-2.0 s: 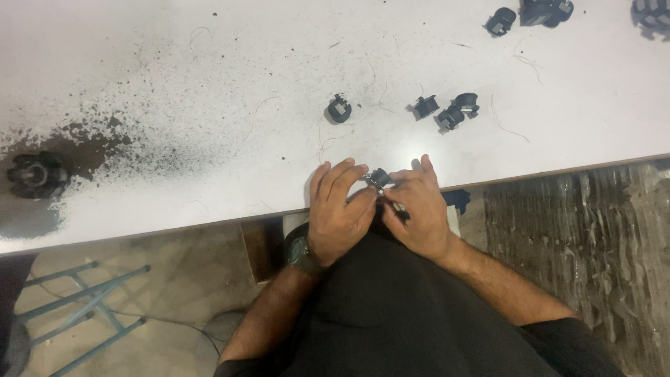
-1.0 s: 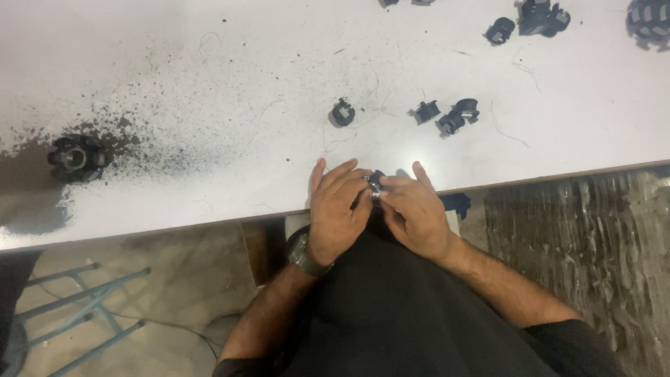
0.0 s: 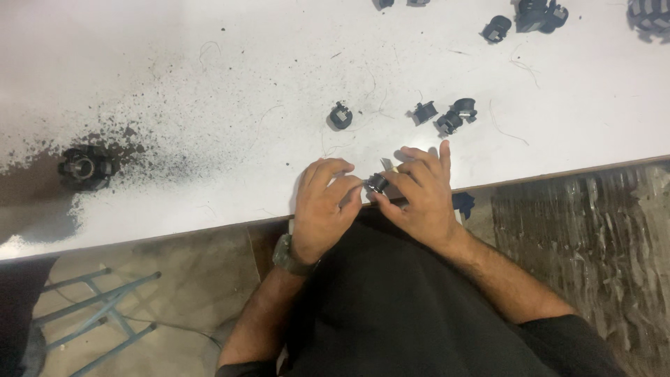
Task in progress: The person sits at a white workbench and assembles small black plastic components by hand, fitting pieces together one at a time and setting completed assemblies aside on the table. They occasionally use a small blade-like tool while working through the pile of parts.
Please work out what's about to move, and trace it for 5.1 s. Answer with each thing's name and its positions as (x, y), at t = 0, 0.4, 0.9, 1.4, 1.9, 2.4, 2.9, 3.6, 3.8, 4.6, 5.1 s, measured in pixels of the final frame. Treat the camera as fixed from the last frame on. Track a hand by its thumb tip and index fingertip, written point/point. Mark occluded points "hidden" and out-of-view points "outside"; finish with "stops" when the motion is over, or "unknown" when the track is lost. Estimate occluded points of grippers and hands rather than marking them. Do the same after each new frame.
small blade with taped handle: (389, 168) (385, 168) (387, 198) (395, 207) (410, 152) (387, 159) (388, 183) (392, 203) (391, 202) (388, 176) (386, 160)
small black plastic bobbin: (377, 183) (377, 185) (373, 183) (374, 183) (420, 67) (475, 53) stops
small black plastic bobbin: (340, 116) (340, 116) (340, 116) (340, 116) (335, 105) (375, 180) stops
left hand: (356, 192)/(356, 183) (364, 186)/(361, 180) (363, 186)/(356, 187) (366, 189)/(361, 189) (353, 112)/(340, 97) (365, 186)/(365, 172) (363, 189)/(362, 180) (368, 190)/(366, 182) (364, 189)/(363, 183) (360, 186)/(359, 176) (354, 184)/(355, 179)
right hand: (378, 194)/(385, 175) (379, 198)/(382, 177) (383, 199)/(385, 186) (385, 202)/(382, 190) (414, 168)/(406, 159) (375, 189)/(381, 166) (382, 201)/(384, 187) (384, 200)/(384, 192) (384, 200)/(386, 193) (381, 194)/(376, 187) (379, 189)/(382, 171)

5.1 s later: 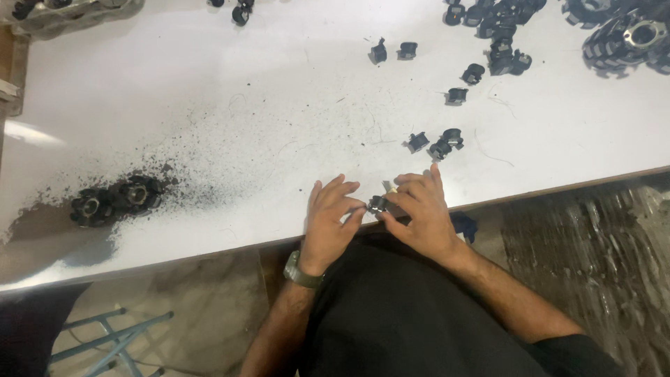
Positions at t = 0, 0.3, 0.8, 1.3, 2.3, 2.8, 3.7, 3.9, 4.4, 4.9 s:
small blade with taped handle: (388, 188) (391, 192) (390, 194) (391, 195) (397, 193) (407, 217) (407, 199) (410, 152) (391, 54) (288, 282)
small black plastic bobbin: (376, 204) (379, 209) (382, 209) (379, 210) (381, 208) (383, 205) (420, 177) hidden hidden hidden
small black plastic bobbin: (378, 51) (378, 51) (378, 51) (378, 51) (378, 51) (378, 51) (378, 51) (378, 51) (397, 22) hidden
small black plastic bobbin: (407, 50) (407, 50) (407, 50) (407, 50) (407, 50) (407, 50) (407, 50) (407, 50) (431, 6) hidden
left hand: (360, 212)/(361, 207) (367, 212)/(365, 206) (373, 217)/(369, 215) (358, 217)/(357, 214) (352, 220)/(346, 214) (375, 210)/(370, 200) (344, 192)/(343, 191) (286, 219)/(286, 214) (205, 259)/(199, 259) (165, 214)/(117, 222)
right hand: (384, 216)/(385, 198) (385, 222)/(386, 203) (383, 222)/(388, 205) (383, 223)/(389, 206) (389, 219)/(394, 202) (398, 218)/(399, 206) (413, 198)/(410, 185) (416, 158)/(415, 140) (385, 60)/(385, 43) (292, 282)/(290, 275)

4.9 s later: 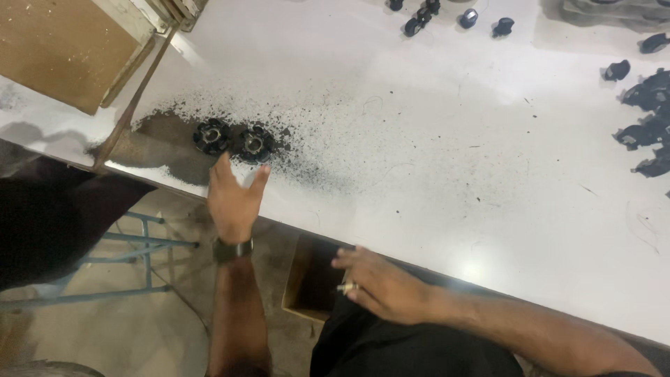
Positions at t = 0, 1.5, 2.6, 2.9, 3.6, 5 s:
small blade with taped handle: (347, 287) (484, 276) (484, 272) (493, 273) (487, 263) (566, 236)
black stator ring with metal hub: (254, 143) (460, 255) (456, 252) (455, 254) (453, 259) (532, 218)
left hand: (266, 169)/(226, 157) (457, 254)/(458, 247) (458, 256)/(456, 253) (456, 250)/(456, 232) (455, 250)/(459, 240) (367, 168)/(346, 146)
right hand: (350, 289)/(351, 282) (475, 271)/(487, 267) (477, 269)/(485, 263) (483, 270)/(494, 265) (479, 260)/(487, 255) (559, 238)/(571, 235)

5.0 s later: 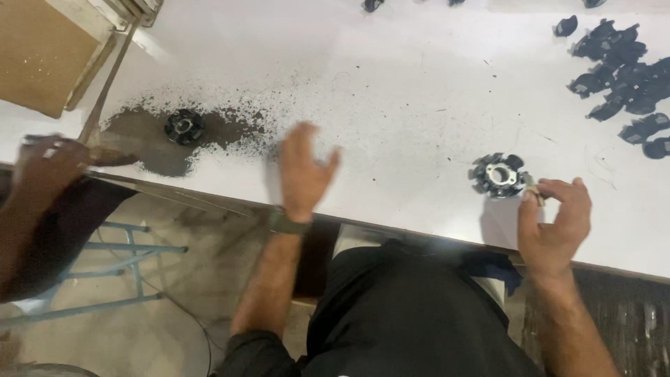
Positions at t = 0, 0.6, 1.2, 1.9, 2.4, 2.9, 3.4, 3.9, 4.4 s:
small blade with taped handle: (533, 190) (529, 211) (549, 226) (482, 235) (469, 244) (469, 237) (460, 230) (475, 231) (473, 230)
black stator ring with metal hub: (499, 176) (572, 136) stops
black stator ring with metal hub: (184, 127) (155, 118) (411, 168) (454, 220) (448, 223) stops
left hand: (340, 145)/(317, 125) (202, 101)/(159, 95) (429, 187)/(406, 132) (447, 228)/(453, 210) (442, 227)/(444, 220) (447, 226)/(442, 221) (445, 224)/(441, 221) (442, 212)/(445, 202) (441, 223)/(447, 212)
right hand: (527, 192)/(536, 188) (527, 215)/(535, 213) (549, 230)/(561, 225) (478, 239)/(490, 232) (459, 240)/(469, 230) (461, 238)/(469, 229) (461, 237)/(465, 229) (469, 227)/(476, 224) (467, 226)/(473, 221)

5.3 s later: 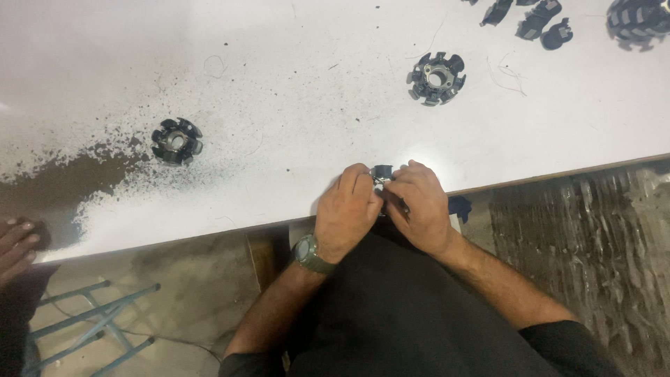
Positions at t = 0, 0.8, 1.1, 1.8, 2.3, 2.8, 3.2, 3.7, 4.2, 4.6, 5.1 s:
small blade with taped handle: hidden (448, 145) (426, 164) (388, 188) (384, 186) (372, 181) (387, 177) (380, 175) (433, 160) (476, 148) (528, 132)
black stator ring with metal hub: (377, 188) (426, 126) stops
black stator ring with metal hub: (177, 140) (241, 155) (338, 172) (358, 184) (360, 181) (358, 182) (359, 183) (362, 184) (363, 186) (361, 187) (380, 180)
left hand: (371, 191)/(367, 182) (270, 189)/(218, 127) (365, 194)/(336, 138) (359, 182)/(356, 173) (363, 180)/(357, 176) (362, 180)/(357, 180) (351, 174)/(349, 161) (355, 179)/(354, 169) (349, 181)/(346, 174) (351, 187)/(348, 179) (408, 202)/(389, 147)
right hand: (384, 196)/(387, 184) (449, 153)/(456, 144) (429, 171)/(435, 161) (380, 188)/(382, 178) (378, 188)/(379, 178) (378, 189)/(373, 179) (381, 177)/(383, 168) (378, 180)/(378, 169) (375, 191)/(374, 179) (374, 194)/(368, 181) (529, 141)/(537, 137)

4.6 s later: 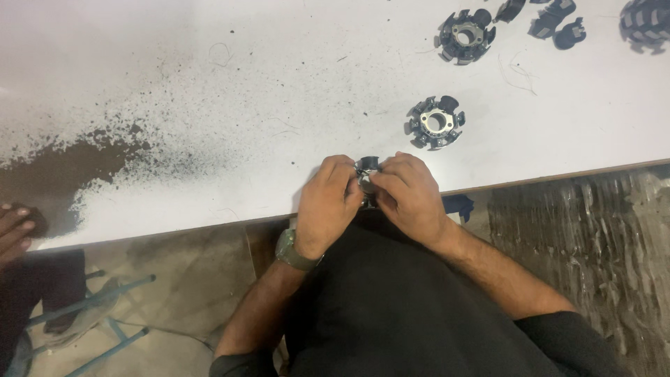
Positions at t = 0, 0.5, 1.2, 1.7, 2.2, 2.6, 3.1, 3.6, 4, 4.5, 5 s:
small blade with taped handle: (482, 146) (535, 133) (591, 160) outside (519, 152) (522, 178) (522, 152) (496, 121) (445, 135) (380, 155) (391, 164)
black stator ring with metal hub: (465, 37) (465, 37) (499, 54) outside outside outside hidden hidden hidden hidden hidden
black stator ring with metal hub: (434, 123) (434, 123) (499, 57) outside outside outside hidden hidden hidden hidden hidden
black stator ring with metal hub: (366, 182) (385, 176) (499, 54) outside outside outside hidden hidden hidden hidden hidden
handful of small black bobbins: hidden outside outside outside outside outside outside (329, 122) (320, 123) stops
small black plastic bobbin: hidden hidden hidden hidden hidden hidden hidden hidden (322, 134) (364, 178) (384, 186)
left hand: (354, 183)/(352, 174) (412, 199)/(395, 143) (507, 90)/(509, 16) (607, 123)/(633, 59) outside outside outside (344, 148)/(326, 98) (352, 162)/(331, 132) (374, 185)/(360, 151) (365, 193)/(386, 167)
right hand: (378, 190)/(373, 176) (535, 142)/(543, 137) (592, 167)/(608, 164) (657, 182)/outside (515, 155)/(526, 143) (522, 181)/(534, 172) (523, 154)/(532, 151) (500, 130)/(509, 123) (455, 145)/(451, 140) (379, 195)/(378, 165) (383, 195)/(389, 169)

